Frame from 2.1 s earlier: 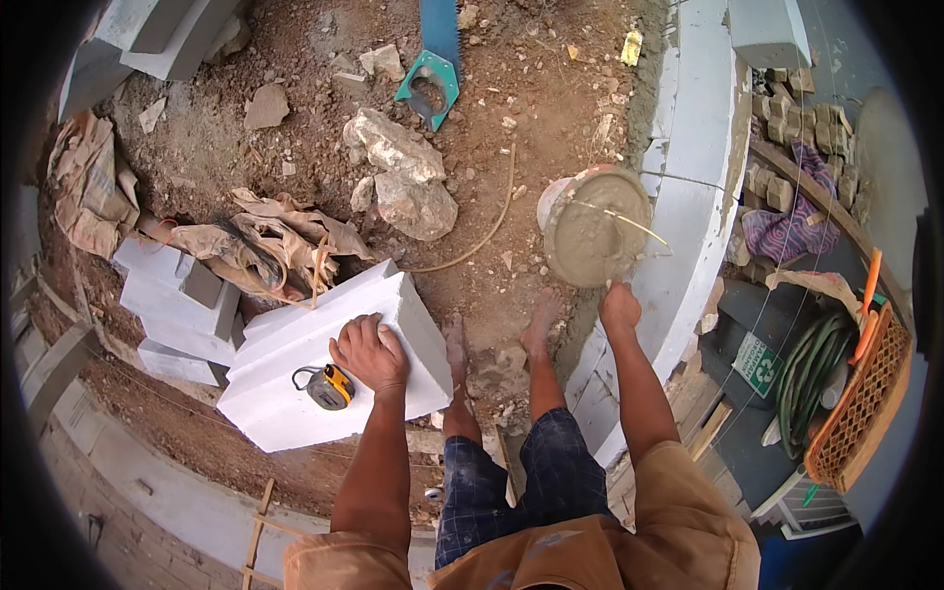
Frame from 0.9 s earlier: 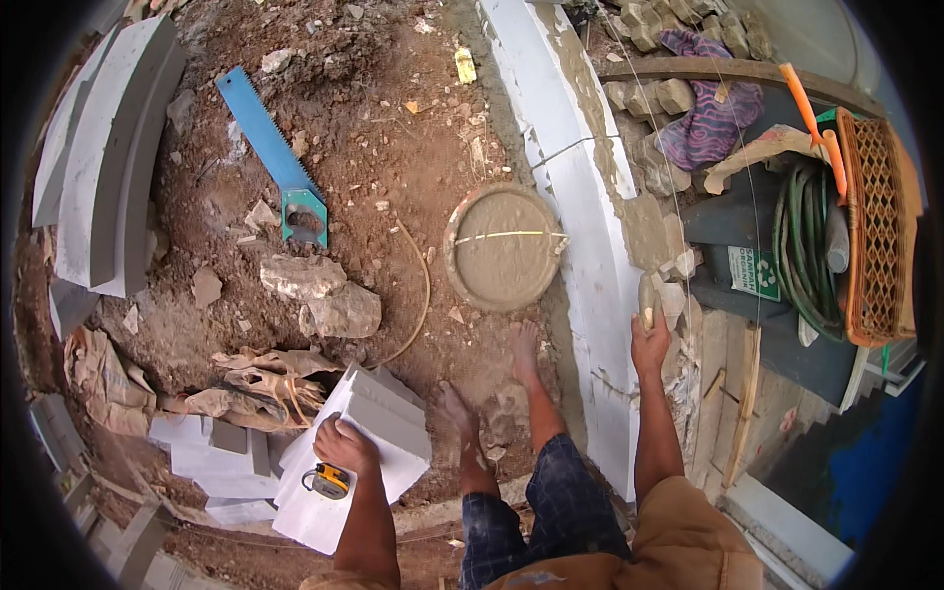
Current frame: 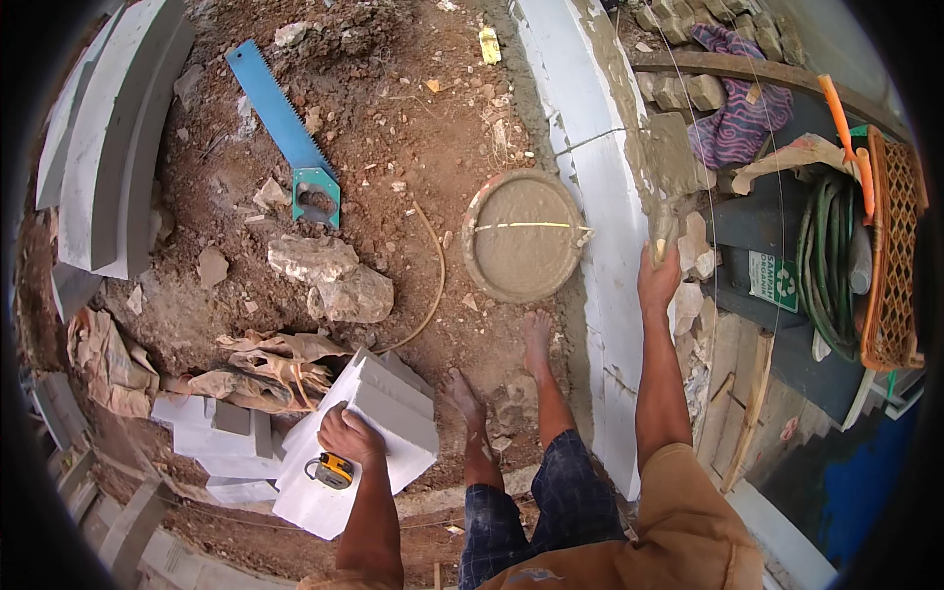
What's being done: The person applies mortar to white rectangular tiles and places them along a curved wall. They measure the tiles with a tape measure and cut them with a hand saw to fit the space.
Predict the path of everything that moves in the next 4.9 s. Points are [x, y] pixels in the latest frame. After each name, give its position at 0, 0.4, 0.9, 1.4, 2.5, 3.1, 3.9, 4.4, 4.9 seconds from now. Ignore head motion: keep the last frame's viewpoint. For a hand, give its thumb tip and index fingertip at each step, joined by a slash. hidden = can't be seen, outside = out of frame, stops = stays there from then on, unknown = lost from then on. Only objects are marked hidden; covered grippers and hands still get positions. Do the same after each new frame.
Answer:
mortar trowel: [665, 184] [622, 309] [531, 269] [670, 296] [670, 250] [536, 274] [659, 383] [660, 432] [673, 404]
left hand: [346, 409]/[344, 406] [347, 409]/[345, 406] [346, 407]/[344, 403] [339, 406]/[337, 401] [335, 406]/[329, 400] [343, 409]/[338, 403] [332, 398]/[324, 394] [315, 388]/[300, 380] [314, 386]/[307, 382]
right hand: [645, 244]/[665, 233] [606, 375]/[627, 352] [540, 304]/[550, 294] [648, 362]/[656, 350] [648, 305]/[670, 295] [545, 323]/[552, 304] [630, 432]/[640, 419] [630, 463]/[641, 457] [646, 424]/[666, 411]

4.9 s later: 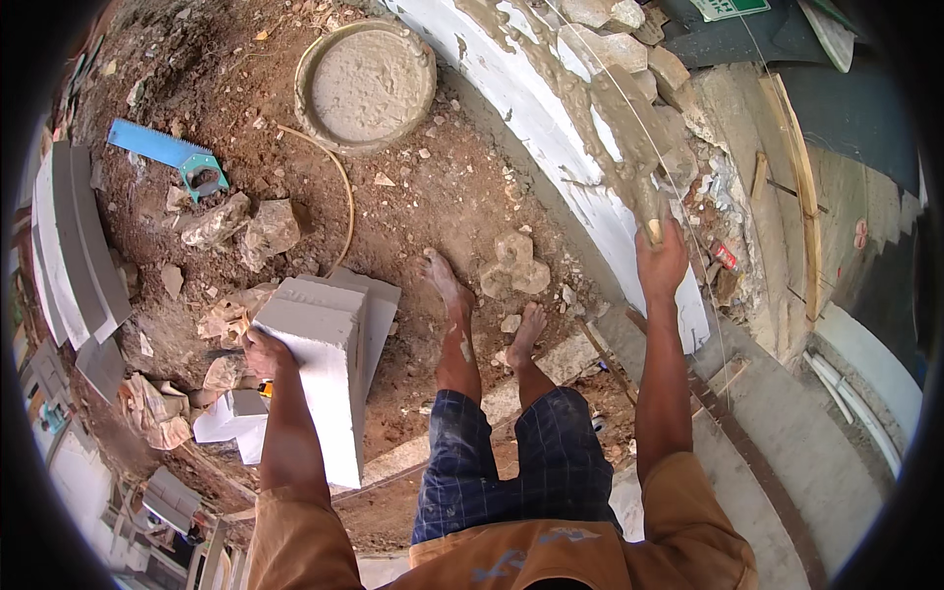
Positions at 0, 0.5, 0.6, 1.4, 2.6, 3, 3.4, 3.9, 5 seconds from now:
mortar trowel: [636, 170] [438, 99] [403, 95] [670, 254] [663, 252] [645, 240] [412, 94] [383, 111] [383, 111]
white rectangular block: [317, 376] [317, 376] [317, 376] [317, 376] [317, 376] [317, 376] [317, 376] [317, 376] [318, 403]
left hand: [250, 328]/[255, 329] [260, 337]/[267, 338] [263, 328]/[271, 331] [249, 328]/[250, 329] [249, 328]/[251, 335] [262, 331]/[266, 333] [274, 323]/[278, 322] [291, 336]/[254, 338] [298, 410]/[308, 436]
right hand: [642, 232]/[663, 203] [476, 163]/[472, 116] [410, 123]/[409, 105] [653, 329]/[674, 310] [652, 311]/[668, 300] [638, 303]/[648, 283] [463, 141]/[465, 88] [327, 343]/[325, 289] [259, 309]/[267, 262]

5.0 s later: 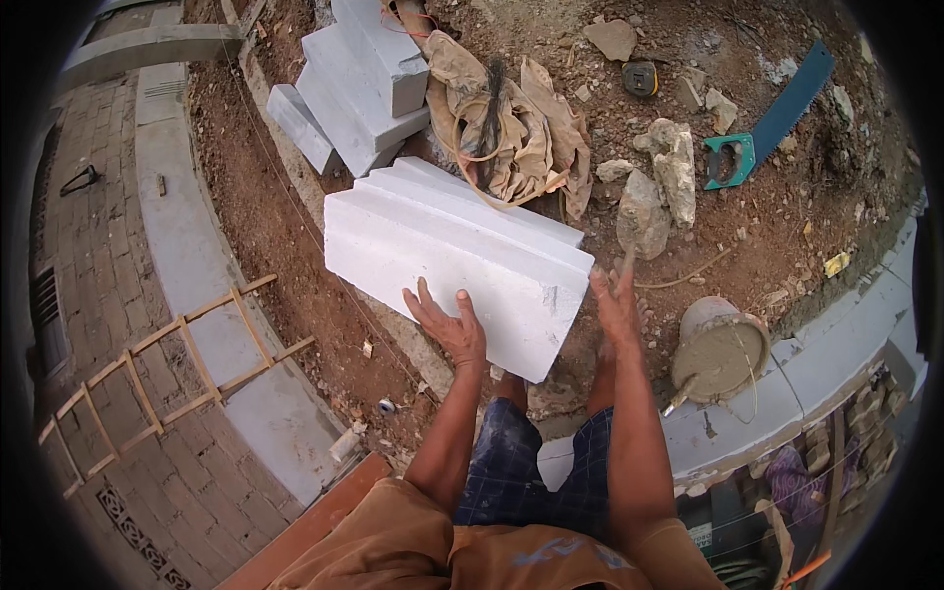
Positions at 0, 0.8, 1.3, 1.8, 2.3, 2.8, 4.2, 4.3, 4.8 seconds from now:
mortar trowel: [693, 381] [693, 381] [693, 381] [693, 381] [731, 403] [730, 513] [177, 502] [167, 509] [142, 487]
white rectangular block: [457, 280] [511, 357] [298, 360] [282, 310] [272, 315] [241, 375] [228, 330] [224, 333] [221, 325]
left hand: [462, 289]/[419, 279] [524, 409]/[559, 392] [206, 478]/[222, 428] [145, 416]/[156, 392] [170, 416]/[157, 381] [296, 491]/[187, 400] [263, 427]/[210, 354] [261, 431]/[206, 358] [264, 426]/[201, 357]
right hand: [591, 269]/[625, 252] [616, 345]/[624, 316] [489, 385]/[506, 336] [667, 380]/[676, 388] [704, 453]/[709, 448] [659, 553]/[674, 538] [237, 563]/[247, 527] [235, 581]/[239, 540] [224, 576]/[230, 527]

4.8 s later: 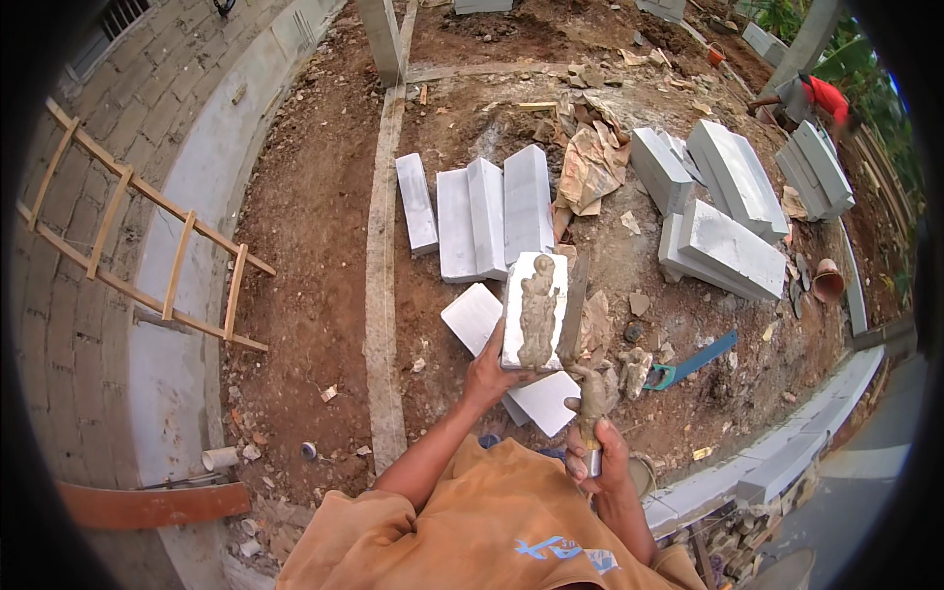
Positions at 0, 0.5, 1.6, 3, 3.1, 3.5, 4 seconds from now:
mortar trowel: [578, 347] [547, 355] [610, 453] [611, 497] stops
white rectangular block: [535, 316] [536, 337] [516, 342] [528, 306] [520, 307] [491, 323] [547, 322]
left hand: [532, 375]/[500, 316] [532, 395]/[499, 337] [489, 383]/[474, 360] [477, 261]/[469, 251] [483, 249]/[486, 248] [486, 274]/[494, 285] [537, 296]/[545, 311]
right hand: [602, 414]/[566, 404] [571, 388]/[549, 391] [617, 465]/[611, 476] [502, 375]/[563, 360] [500, 370]/[561, 355] [486, 367]/[541, 348] [523, 400]/[584, 394]

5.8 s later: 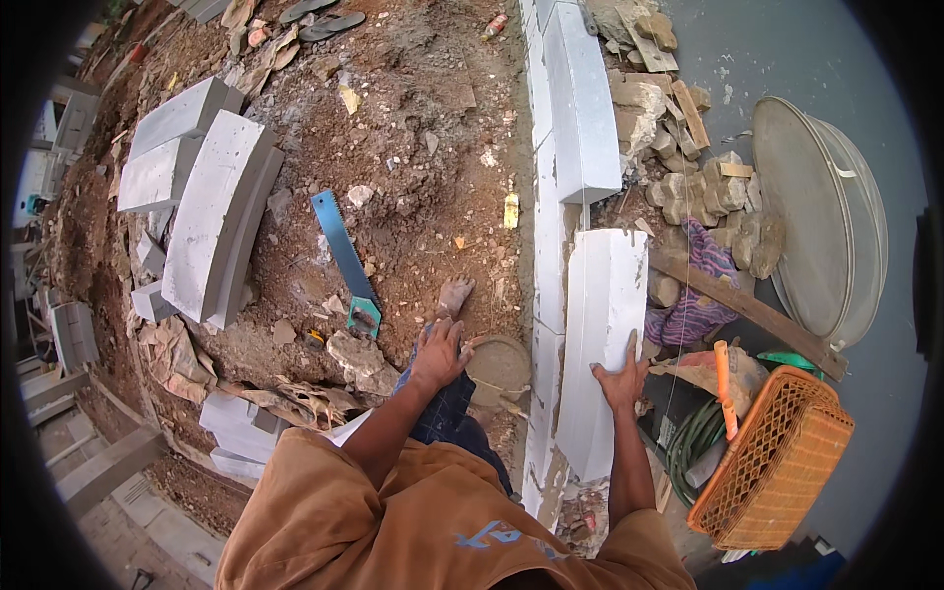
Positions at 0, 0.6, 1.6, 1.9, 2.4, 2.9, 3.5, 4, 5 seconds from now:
white rectangular block: [603, 347] [591, 305] [590, 303] [590, 302] [589, 302] [587, 299] [587, 305] [584, 306] [578, 307]
left hand: [469, 351]/[454, 321] [468, 349]/[454, 320] [473, 357]/[457, 334] [474, 359]/[457, 335] [475, 360]/[458, 337] [595, 270]/[559, 250] [592, 264]/[572, 252] stops
right hand: [594, 371]/[637, 333] [584, 321]/[619, 283] [582, 314]/[620, 276] [581, 313]/[620, 277] [580, 314]/[618, 280] [598, 366]/[613, 361] [596, 364]/[614, 352] [594, 365]/[604, 357] [605, 432]/[581, 414]

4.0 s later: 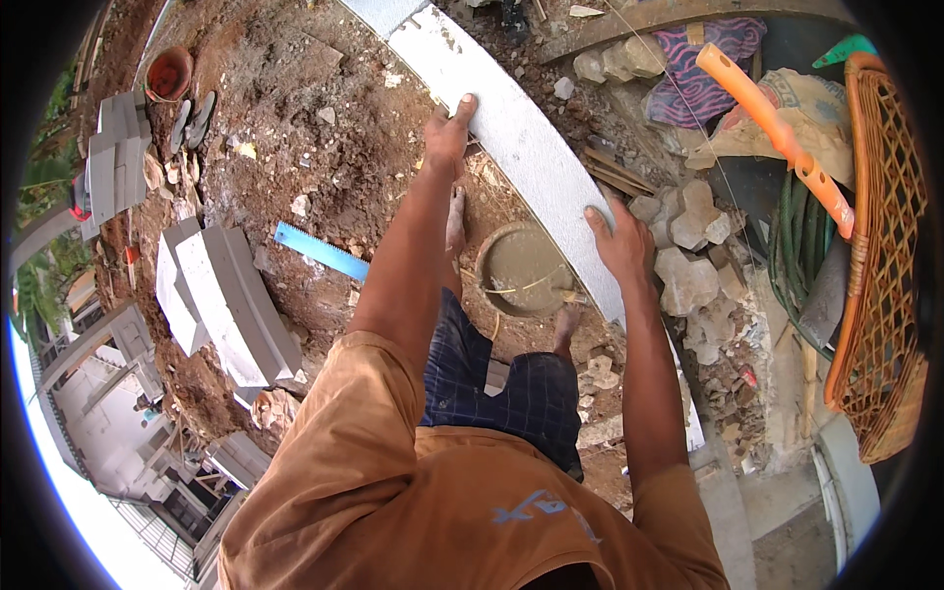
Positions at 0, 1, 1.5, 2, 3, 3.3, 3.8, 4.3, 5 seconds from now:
white rectangular block: [519, 147] [538, 152] [541, 152] [536, 145] [539, 153] [539, 147] [522, 139] [541, 152] [541, 152]
left hand: [474, 95]/[464, 103] [479, 96]/[472, 98] [483, 98]/[476, 100] [479, 97]/[472, 100] [480, 94]/[479, 103] [487, 94]/[481, 99] [500, 101]/[475, 104] [468, 174]/[438, 166] [469, 433]/[465, 426]
right hand: [587, 211]/[605, 191] [685, 285]/[652, 271] [686, 287]/[648, 267] [690, 306]/[651, 291] [691, 258]/[681, 253] [552, 237]/[578, 164] [485, 129]/[497, 74] [638, 312]/[664, 280] [685, 325]/[694, 307]

